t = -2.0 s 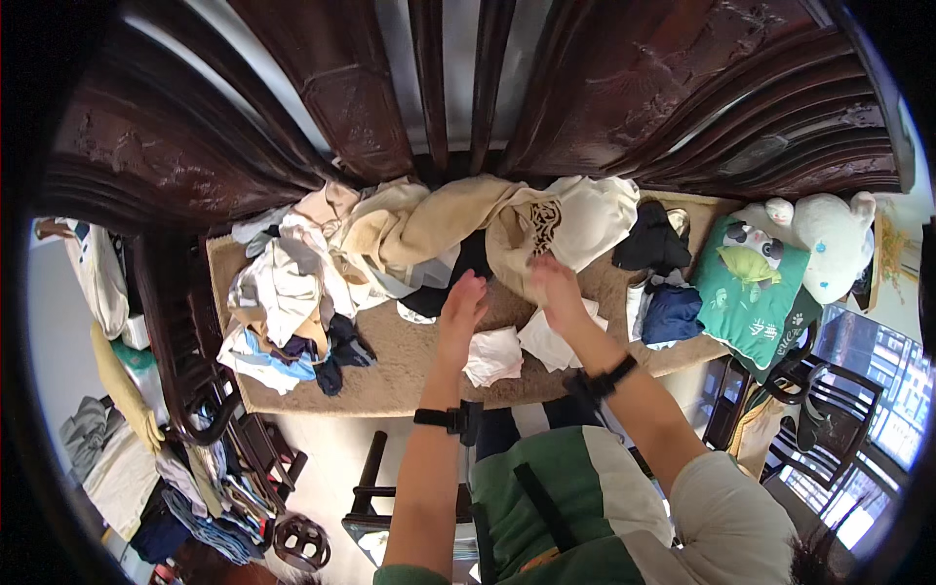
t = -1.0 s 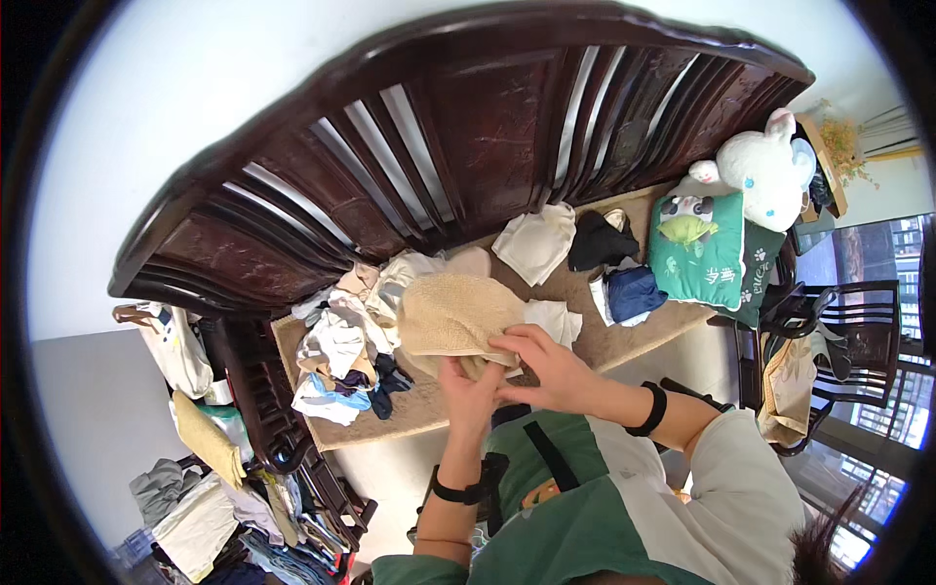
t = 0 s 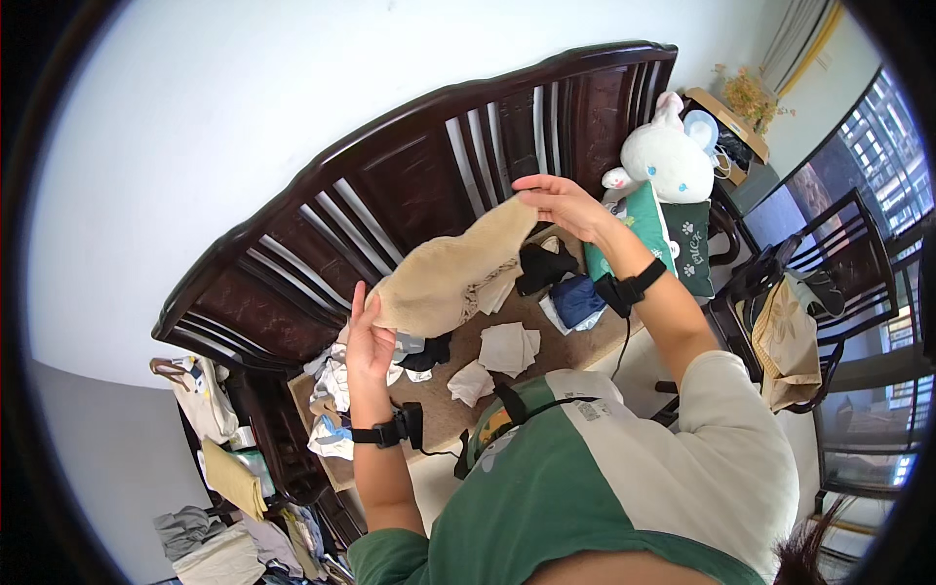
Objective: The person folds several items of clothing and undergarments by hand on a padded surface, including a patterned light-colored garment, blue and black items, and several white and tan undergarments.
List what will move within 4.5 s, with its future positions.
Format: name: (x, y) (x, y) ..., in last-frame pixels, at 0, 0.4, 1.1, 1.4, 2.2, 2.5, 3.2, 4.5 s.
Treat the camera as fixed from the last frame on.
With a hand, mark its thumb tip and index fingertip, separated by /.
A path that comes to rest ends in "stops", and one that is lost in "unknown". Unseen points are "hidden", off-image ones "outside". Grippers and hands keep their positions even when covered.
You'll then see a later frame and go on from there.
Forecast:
beige towel with patterned border: (450, 273) (447, 261) (506, 363) (526, 406) (511, 432) (516, 442) (327, 493) (228, 468)
left hand: (373, 295)/(365, 275) (361, 278)/(349, 258) (414, 465)/(395, 461) (418, 460)/(463, 448) (478, 477)/(452, 462) (507, 502)/(504, 490) (275, 518)/(278, 522) (239, 476)/(228, 474)
right hand: (526, 193)/(516, 183) (530, 186)/(511, 179) (623, 325)/(624, 308) (607, 322)/(583, 348) (587, 381)/(553, 368) (588, 388)/(540, 395) (334, 446)/(338, 448) (431, 404)/(441, 403)

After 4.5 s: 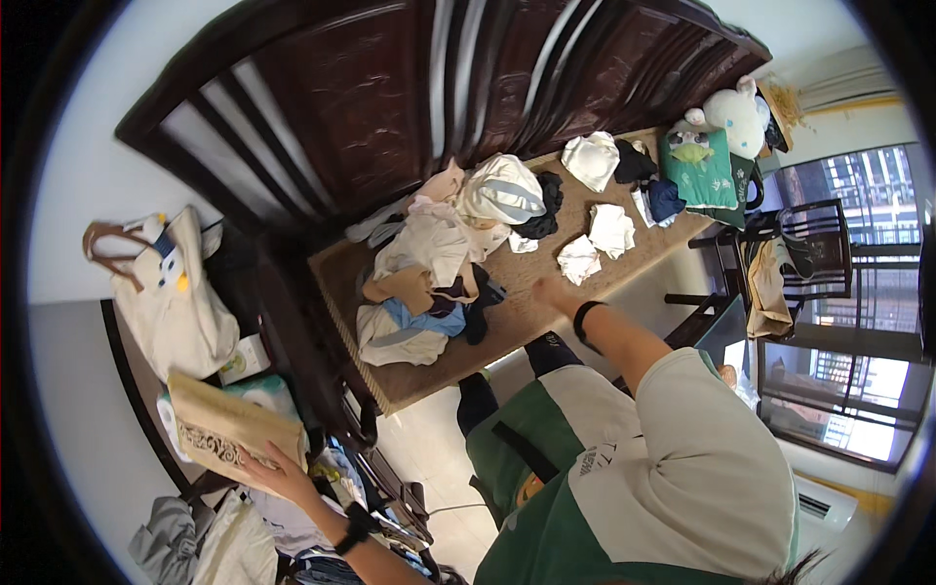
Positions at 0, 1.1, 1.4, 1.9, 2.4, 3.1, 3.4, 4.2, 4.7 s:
beige towel with patterned border: (231, 429) (240, 446) stops
cream boxer briefs with gray waistband: (502, 190) (507, 211) (516, 213) (517, 241) (572, 256) (630, 253) (630, 221) (577, 243) (580, 236)
left hand: (265, 439)/(239, 441) (505, 250)/(492, 250) (549, 228)/(524, 216) (444, 247)/(433, 242) (493, 287)/(498, 266) (577, 260)/(573, 258) (591, 281)/(594, 260) (531, 244)/(522, 242) (592, 250)/(586, 225)
right hand: (532, 282)/(538, 282) (531, 260)/(526, 251) (535, 227)/(531, 206) (615, 194)/(605, 179) (674, 240)/(664, 225) (709, 227)/(704, 211) (703, 210)/(697, 199) (624, 195)/(618, 194) (611, 240)/(608, 218)

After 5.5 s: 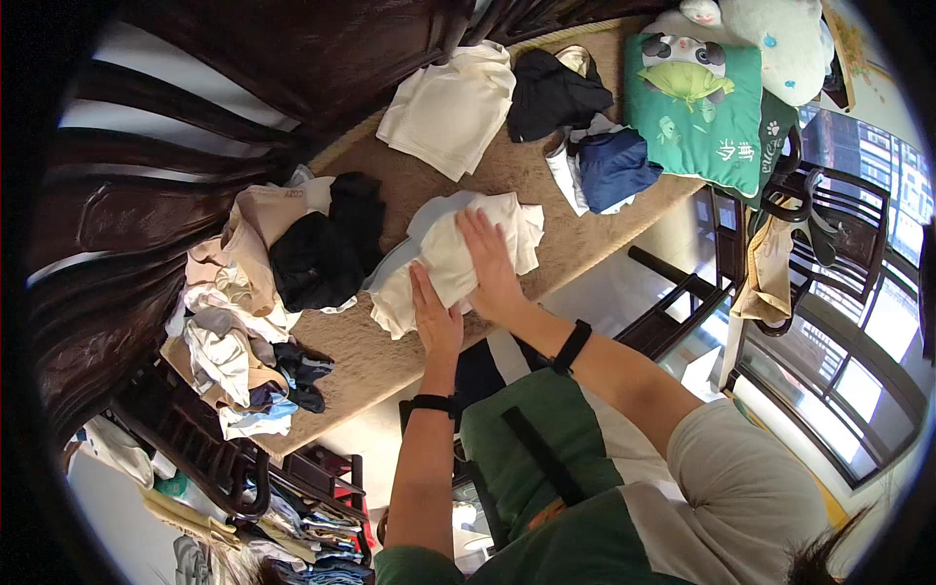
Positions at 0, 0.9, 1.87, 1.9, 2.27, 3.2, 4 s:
cream boxer briefs with gray waistband: (443, 252) (455, 310) (585, 275) (582, 279) (576, 317) (634, 269) (642, 259)
left hand: (456, 288)/(418, 260) (397, 324)/(415, 287) (569, 310)/(560, 262) (564, 314)/(553, 264) (477, 364)/(534, 250) (599, 166)/(572, 156) (613, 174)/(585, 166)
right hand: (464, 267)/(462, 211) (514, 268)/(463, 283) (630, 280)/(624, 240) (623, 287)/(616, 249) (601, 350)/(585, 299) (637, 267)/(631, 254) (641, 261)/(638, 254)

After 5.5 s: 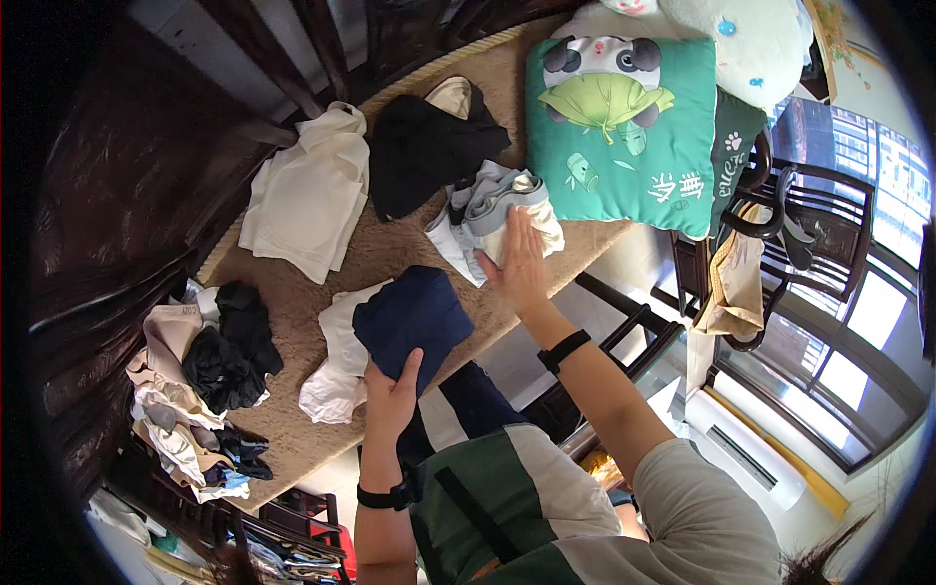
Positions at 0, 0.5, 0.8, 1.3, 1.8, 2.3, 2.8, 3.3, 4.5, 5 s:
cream boxer briefs with gray waistband: (515, 212) (533, 204) (626, 254) (625, 287) (631, 293) (502, 200) (487, 207) (490, 226) stops
folded navy blue underwear: (412, 322) (423, 299) (508, 242) (496, 227) (509, 239) (354, 402) (326, 457) (301, 454) stops
folded pale blue underwear: (458, 244) (458, 244) (610, 252) (596, 294) (599, 303) (448, 242) (457, 265) stops
black boxer briefs: (233, 351) (233, 351) (233, 351) (233, 351) (233, 351) (233, 351) (233, 351) (233, 351) outside (449, 573)
left hand: (416, 346)/(403, 334) (425, 323)/(409, 306) (501, 267)/(486, 248) (487, 237)/(426, 229) (509, 242)/(485, 238) (346, 437)/(344, 421) (321, 472)/(315, 453) (303, 443)/(277, 450) outside/(292, 582) unknown
right hand: (490, 249)/(520, 205) (525, 231)/(530, 199) (625, 263)/(621, 260) (610, 312)/(606, 304) (620, 318)/(614, 307) (486, 246)/(504, 197) (486, 248)/(493, 204) (264, 375)/(240, 367) unknown

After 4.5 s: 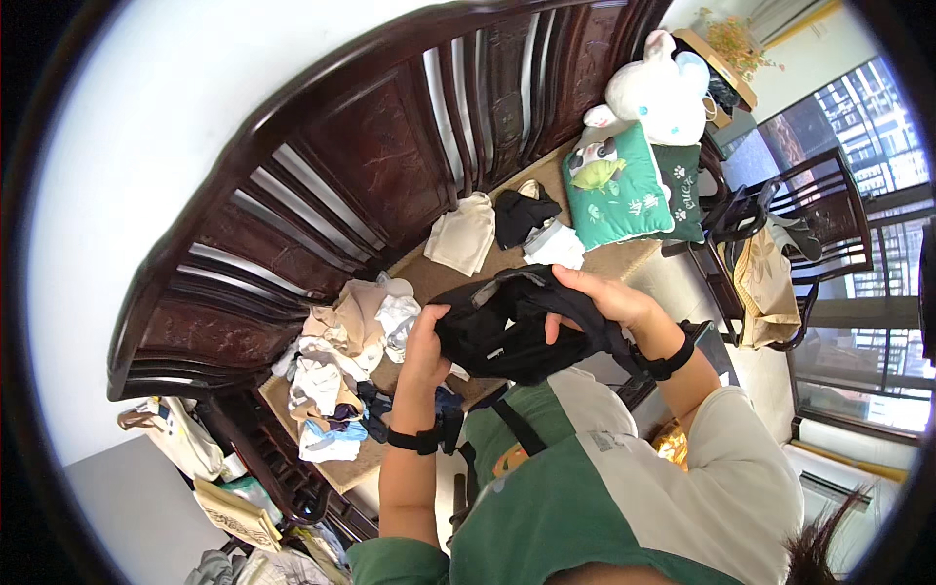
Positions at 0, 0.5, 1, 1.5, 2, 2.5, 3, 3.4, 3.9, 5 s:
black boxer briefs: (515, 325) (532, 278) (507, 265) (489, 263) (493, 321) (503, 333) (493, 343) (512, 358) (569, 406) (551, 426)
left hand: (441, 302)/(460, 291) (460, 289)/(469, 284) (364, 285)/(372, 270) (378, 282)/(370, 282) (406, 338)/(413, 345) (410, 351)/(420, 360) (376, 361)/(391, 350) (375, 421)/(360, 395) (498, 510)/(484, 485) (417, 471)/(455, 459)
right hand: (555, 260)/(548, 325) (598, 246)/(602, 244) (644, 230)/(626, 210) (599, 234)/(593, 227) (582, 274)/(579, 270) (575, 295)/(570, 298) (586, 289)/(582, 268) (628, 303)/(604, 282) (663, 432)/(651, 410) (638, 349)/(621, 357)

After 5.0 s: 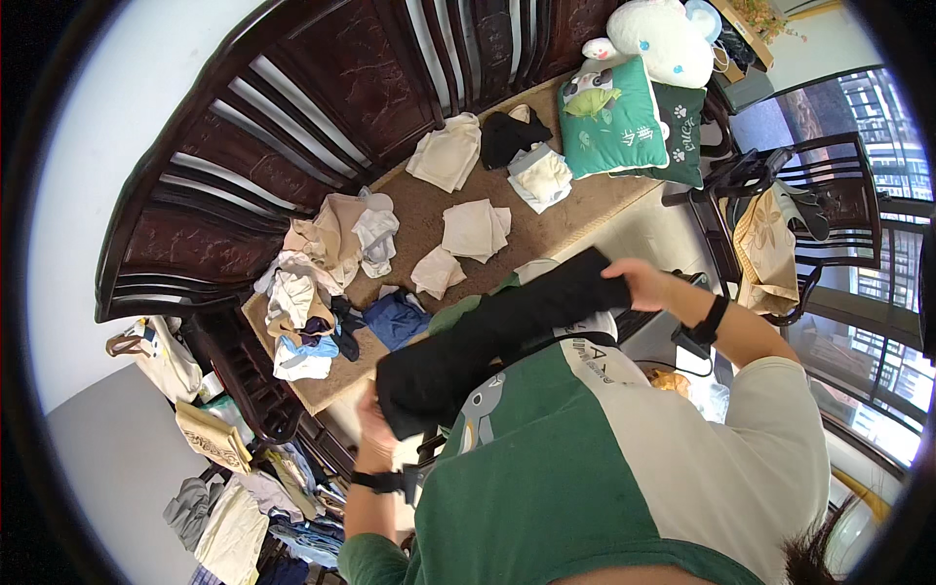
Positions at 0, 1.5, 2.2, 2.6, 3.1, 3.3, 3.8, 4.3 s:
black boxer briefs: (497, 336) (461, 281) (349, 271) (420, 322) (381, 336) (381, 299) stops
small white and gray garment: (376, 238) (376, 238) (376, 238) (376, 238) (376, 238) (376, 238) (375, 237) (414, 256)
left hand: (363, 378)/(404, 369) (423, 366)/(415, 334) (353, 290)/(387, 241) (411, 324)/(432, 315) (391, 345)/(374, 350) (385, 308)/(367, 305) (388, 263)/(384, 259) (414, 292)/(417, 279)
right hand: (606, 268)/(587, 276) (499, 237)/(499, 245) (413, 209)/(375, 217) (470, 275)/(478, 284) (500, 298)/(499, 290) (498, 263)/(499, 254) (459, 272)/(461, 268) (436, 264)/(427, 240)

